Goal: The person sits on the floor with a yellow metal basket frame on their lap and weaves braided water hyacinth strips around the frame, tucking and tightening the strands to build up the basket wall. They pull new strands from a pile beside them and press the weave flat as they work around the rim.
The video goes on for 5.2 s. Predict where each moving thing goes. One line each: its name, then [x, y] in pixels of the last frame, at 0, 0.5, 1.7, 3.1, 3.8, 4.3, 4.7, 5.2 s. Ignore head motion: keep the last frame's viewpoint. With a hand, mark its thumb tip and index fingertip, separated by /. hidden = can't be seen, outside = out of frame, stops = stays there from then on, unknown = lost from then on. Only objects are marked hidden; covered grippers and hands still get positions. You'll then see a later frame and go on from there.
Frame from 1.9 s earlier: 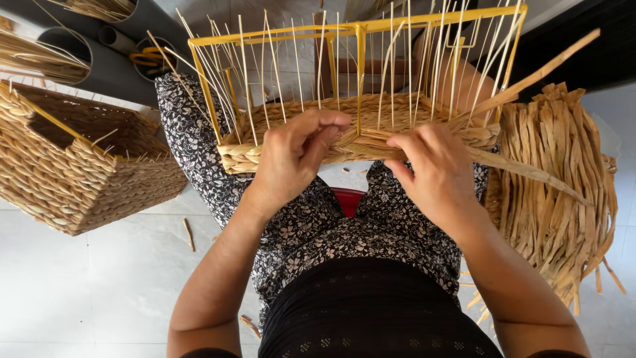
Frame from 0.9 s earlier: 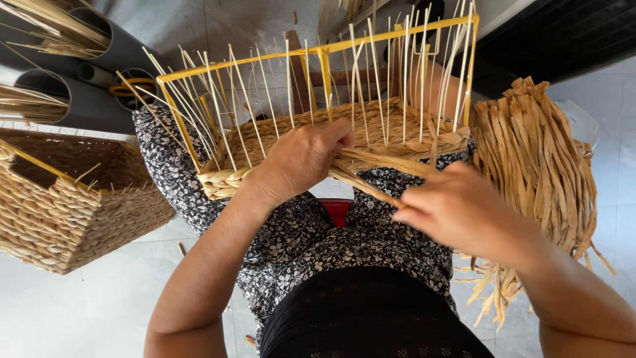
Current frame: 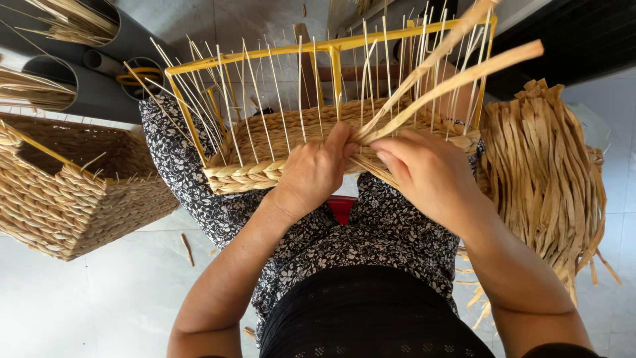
left hand: [354, 144]/[343, 141] [357, 146]/[354, 140] [356, 134]/[356, 133] [379, 140]/[382, 132] [373, 141]/[364, 123] [392, 132]/[380, 136] [382, 146]/[382, 137] [396, 136]/[386, 132]
right hand: [379, 155]/[375, 144] [400, 114]/[392, 116] [398, 182]/[401, 177] [420, 151]/[428, 129] [410, 190]/[430, 151] [427, 147]/[437, 140] [393, 130]/[393, 119] [426, 155]/[440, 137]

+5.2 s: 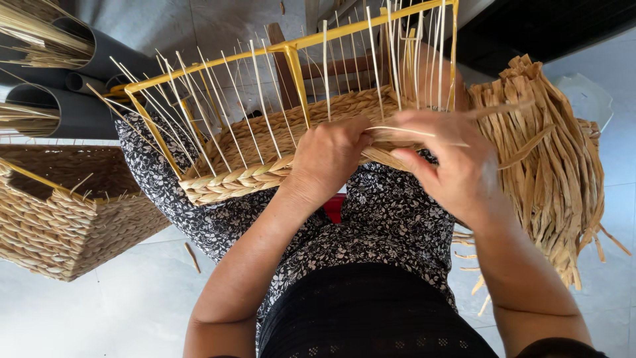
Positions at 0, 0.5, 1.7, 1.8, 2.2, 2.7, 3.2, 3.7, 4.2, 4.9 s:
left hand: [369, 135]/[360, 132] [363, 127]/[365, 129] [372, 138]/[365, 131] [369, 139]/[366, 127] [372, 128]/[367, 126] [385, 134]/[394, 121] [365, 118]/[365, 107] [409, 149]/[408, 131] [392, 129]/[385, 122] [406, 118]/[400, 116]
right hand: [397, 154]/[408, 135] [412, 144]/[422, 142] [396, 124]/[388, 112] [393, 127]/[383, 98] [447, 108]/[426, 114] [437, 137]/[445, 118] [442, 133]/[454, 126] [432, 155]/[437, 138] [416, 131]/[411, 115] [433, 141]/[452, 123]

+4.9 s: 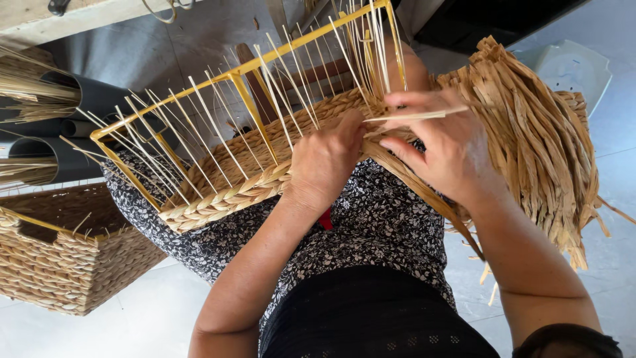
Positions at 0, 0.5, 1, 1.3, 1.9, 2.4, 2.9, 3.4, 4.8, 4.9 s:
left hand: [363, 124]/[356, 123] [360, 121]/[363, 131] [366, 132]/[357, 119] [364, 124]/[355, 117] [375, 119]/[363, 121] [367, 116]/[363, 116] [388, 121]/[392, 113] [358, 105]/[349, 104] [397, 107]/[393, 106] [402, 106]/[401, 100]
right hand: [387, 144]/[398, 126] [395, 134]/[412, 129] [396, 128]/[411, 124] [400, 184]/[412, 165] [390, 121]/[392, 113] [413, 96]/[410, 96] [415, 120]/[427, 105] [426, 115]/[448, 98] [405, 122]/[407, 109] [419, 124]/[424, 107]

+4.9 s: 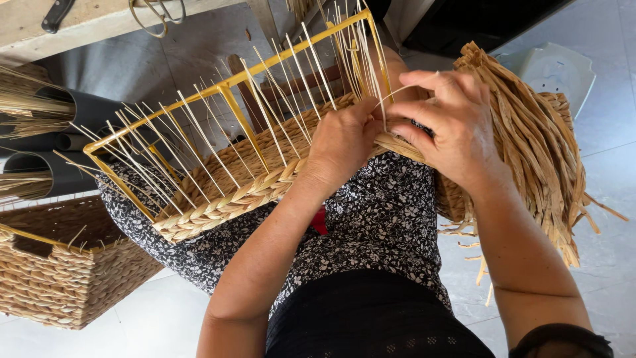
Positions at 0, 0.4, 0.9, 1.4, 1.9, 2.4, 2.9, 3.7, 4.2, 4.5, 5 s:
partly woven basket with yellow metal frame: [254, 144] [254, 144] [255, 146] [262, 142] [261, 142] [265, 140] [270, 137] [271, 138] [266, 142] [264, 142] [253, 147]
left hand: [383, 115]/[381, 109] [379, 113]/[385, 110] [323, 204]/[320, 188] [304, 180]/[293, 157] [285, 204]/[282, 185] [303, 202]/[306, 180] [298, 199]/[305, 177] [245, 208]/[228, 198] [193, 194]/[193, 200] [174, 202]/[169, 205] [169, 212]/[171, 215]
right hand: [398, 132]/[402, 117] [401, 124]/[410, 119] [376, 153]/[378, 142] [341, 174]/[332, 144] [306, 168]/[303, 154] [294, 139]/[296, 139] [312, 122]/[317, 127] [234, 178]/[243, 173] [241, 184]/[236, 181] [272, 175]/[266, 171] [404, 135]/[400, 128]

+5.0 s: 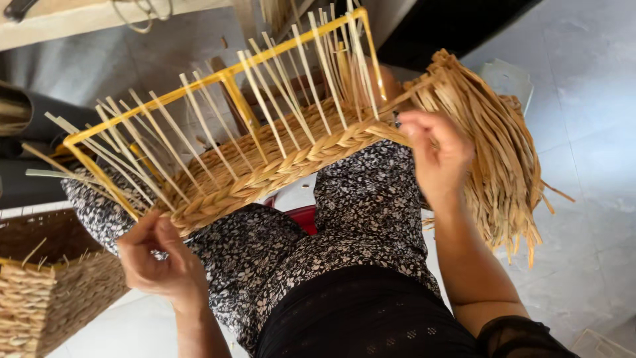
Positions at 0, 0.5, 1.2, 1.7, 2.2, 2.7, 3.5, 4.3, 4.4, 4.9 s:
partly woven basket with yellow metal frame: [254, 137] [242, 140] [245, 138] [245, 138] [248, 136] [244, 136] [246, 134] [245, 136] [246, 136] [242, 141]
single dried water hyacinth strip: hidden hidden [506, 77] [499, 81] [477, 107] [479, 105] [424, 171] [417, 173] [409, 156] [500, 97]
left hand: [162, 211]/[163, 214] [362, 135]/[362, 96] [356, 142]/[353, 146] [359, 141]/[364, 135] [371, 144]/[377, 137] [376, 149]/[384, 140] [391, 153]/[399, 149] [388, 157]/[389, 140] [392, 159]/[396, 143] [358, 127]/[352, 119]
right hand: [404, 122]/[400, 116] [407, 109]/[405, 106] [505, 56]/[500, 55] [474, 69]/[481, 64] [456, 103]/[464, 100] [466, 101]/[469, 100] [429, 172]/[426, 177] [414, 171]/[434, 147] [399, 165]/[418, 141] [517, 93]/[521, 95]

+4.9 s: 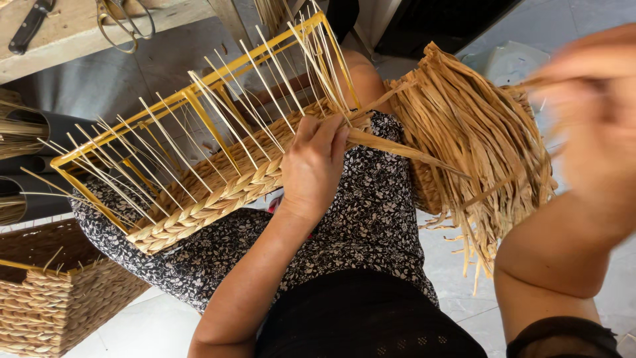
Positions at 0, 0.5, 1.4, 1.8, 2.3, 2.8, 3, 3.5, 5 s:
single dried water hyacinth strip: [487, 93] [366, 119] [382, 127] hidden hidden hidden hidden hidden hidden
left hand: [344, 129]/[337, 121] [347, 140]/[338, 139] [350, 123]/[337, 120] [364, 122]/[350, 122] [355, 113]/[342, 118] [333, 108]/[329, 104] [348, 118]/[351, 110] [347, 118]/[352, 109] [349, 115]/[352, 116]
right hand: [503, 88]/[508, 91] [368, 124]/[364, 111] [409, 145]/[408, 140] [382, 108]/[390, 100] [355, 91]/[348, 77] [398, 100]/[405, 91] [406, 99]/[389, 105] [392, 115]/[385, 105] [383, 115]/[386, 107]

